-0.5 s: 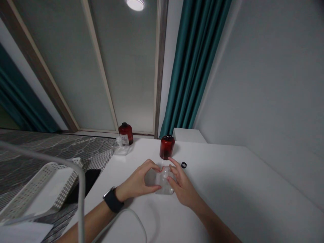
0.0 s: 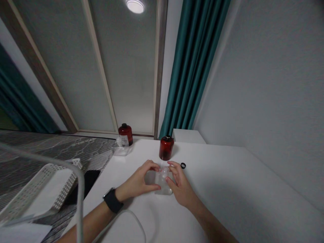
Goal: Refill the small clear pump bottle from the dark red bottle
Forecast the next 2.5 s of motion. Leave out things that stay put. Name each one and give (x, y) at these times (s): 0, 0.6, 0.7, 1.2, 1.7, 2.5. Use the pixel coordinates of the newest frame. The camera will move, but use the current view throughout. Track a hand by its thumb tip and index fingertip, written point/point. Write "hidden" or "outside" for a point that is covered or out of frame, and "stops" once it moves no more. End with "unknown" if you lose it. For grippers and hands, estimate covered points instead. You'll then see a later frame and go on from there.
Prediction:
small clear pump bottle: (164, 182) (165, 182) (165, 181) (167, 179) (187, 158) (193, 156)
left hand: (161, 187)/(160, 171) (157, 192)/(160, 173) (157, 192)/(160, 174) (160, 189)/(162, 168) (160, 182)/(165, 174) (162, 185)/(168, 180)
right hand: (165, 177)/(167, 164) (172, 176)/(169, 164) (173, 175)/(169, 164) (167, 191)/(167, 161) (187, 164)/(191, 145) (191, 159)/(197, 145)

